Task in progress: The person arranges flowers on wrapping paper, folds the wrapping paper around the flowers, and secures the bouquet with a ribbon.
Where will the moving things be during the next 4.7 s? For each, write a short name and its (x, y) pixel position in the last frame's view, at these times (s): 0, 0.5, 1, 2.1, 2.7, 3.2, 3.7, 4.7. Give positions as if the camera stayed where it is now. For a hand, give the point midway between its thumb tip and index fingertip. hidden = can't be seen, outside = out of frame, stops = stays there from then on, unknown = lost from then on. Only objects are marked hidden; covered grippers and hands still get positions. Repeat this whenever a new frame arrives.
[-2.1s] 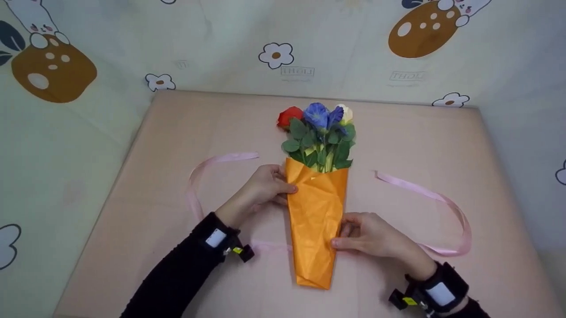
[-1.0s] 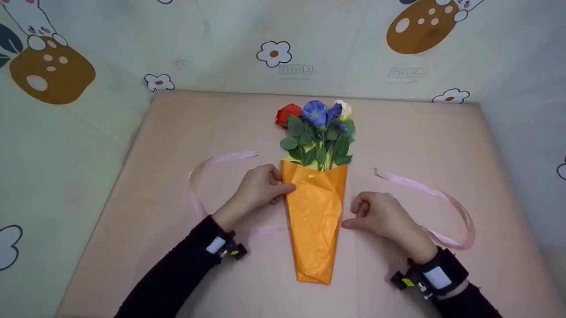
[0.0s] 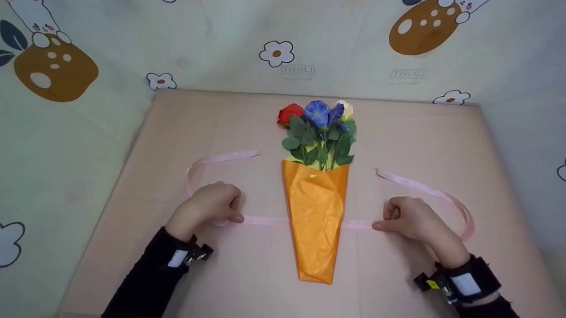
pink satin ribbon: (283, 222) (283, 222) (284, 222) (285, 221) (291, 211) (295, 211) (295, 211) (289, 207)
left hand: (234, 218) (235, 220) (235, 222) (272, 192) (281, 174) (272, 173) (265, 163) (279, 162)
right hand: (376, 226) (374, 225) (369, 223) (308, 214) (289, 200) (295, 201) (294, 202) (358, 191)

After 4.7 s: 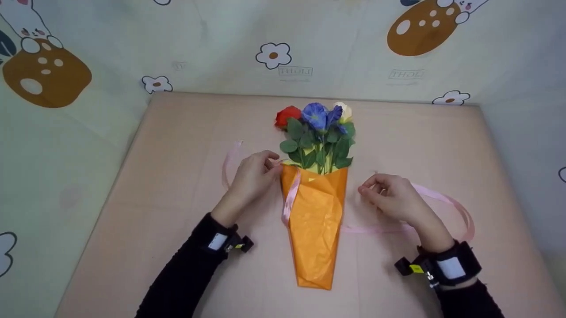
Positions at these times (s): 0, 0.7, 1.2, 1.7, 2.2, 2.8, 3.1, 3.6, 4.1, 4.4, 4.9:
pink satin ribbon: (287, 215) (285, 215) (289, 212) (291, 207) (292, 204) (335, 190) (328, 184) (329, 181) (327, 177) stops
left hand: (277, 165) (288, 179) (288, 176) (291, 180) (298, 178) (308, 174) (325, 188) (324, 184) (322, 178) (319, 178) (318, 171)
right hand: (357, 195) (364, 200) (398, 236) (387, 206) (358, 181) (338, 156) (321, 158) (325, 160) (330, 173) (340, 166) (348, 167)

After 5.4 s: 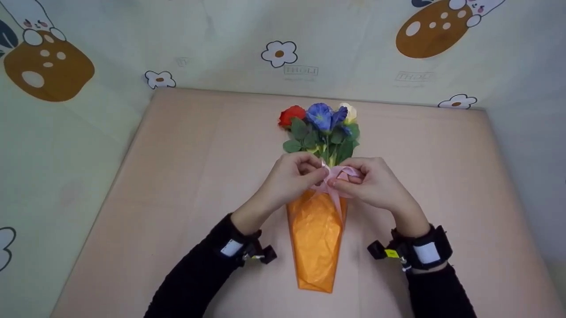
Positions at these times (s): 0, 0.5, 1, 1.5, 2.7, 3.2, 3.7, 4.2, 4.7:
pink satin ribbon: (331, 179) (329, 181) (331, 182) (331, 183) (330, 185) (324, 186) (320, 200) (316, 227) (316, 228)
left hand: (323, 174) (320, 170) (322, 197) (320, 208) (308, 207) (288, 182) (253, 197) (212, 229) (195, 233)
right hand: (328, 183) (331, 188) (337, 190) (340, 187) (341, 188) (344, 188) (380, 208) (407, 236) (421, 237)

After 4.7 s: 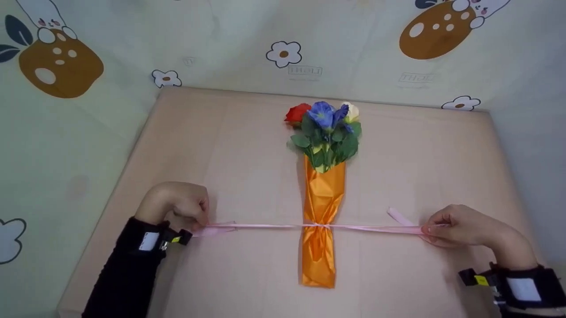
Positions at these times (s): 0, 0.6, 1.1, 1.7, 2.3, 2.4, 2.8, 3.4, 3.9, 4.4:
left hand: (198, 229) (202, 208) (259, 201) (279, 220) (271, 227) (271, 227) (271, 228) (271, 227) (281, 215) (302, 180)
right hand: (423, 237) (431, 231) (368, 228) (346, 235) (359, 238) (361, 238) (360, 239) (361, 237) (359, 217) (366, 200)

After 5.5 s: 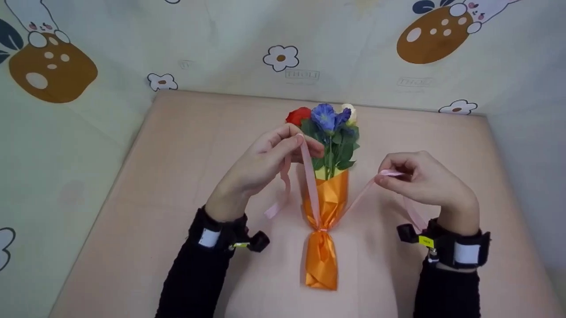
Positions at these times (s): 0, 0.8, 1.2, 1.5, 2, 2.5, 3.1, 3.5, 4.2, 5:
pink satin ribbon: (322, 230) (321, 228) (322, 220) (321, 225) (321, 225) (321, 225) (308, 207) (306, 205) (308, 191) (318, 208)
left hand: (302, 146) (322, 175) (315, 189) (320, 178) (321, 185) (325, 188) (302, 175) (297, 175) (230, 104) (305, 220)
right hand: (378, 185) (364, 158) (321, 162) (329, 173) (345, 169) (346, 169) (348, 172) (351, 174) (356, 168) (347, 169)

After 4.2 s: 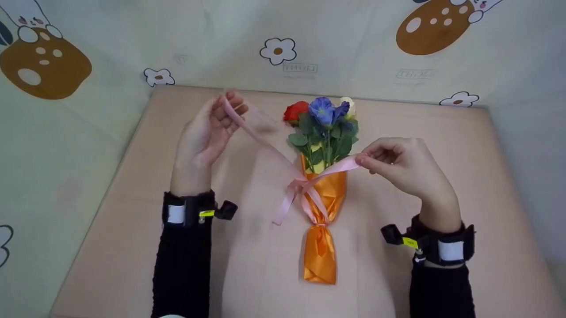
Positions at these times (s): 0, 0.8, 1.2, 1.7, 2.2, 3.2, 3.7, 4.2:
pink satin ribbon: (306, 185) (316, 203) (317, 195) (311, 208) (309, 209) (317, 213) (319, 215) (320, 218)
left hand: (226, 98) (303, 215) (334, 222) (312, 173) (321, 183) (299, 189) (317, 189) (324, 188)
right hand: (354, 162) (345, 163) (345, 160) (343, 162) (336, 169) (409, 198) (430, 199) unknown

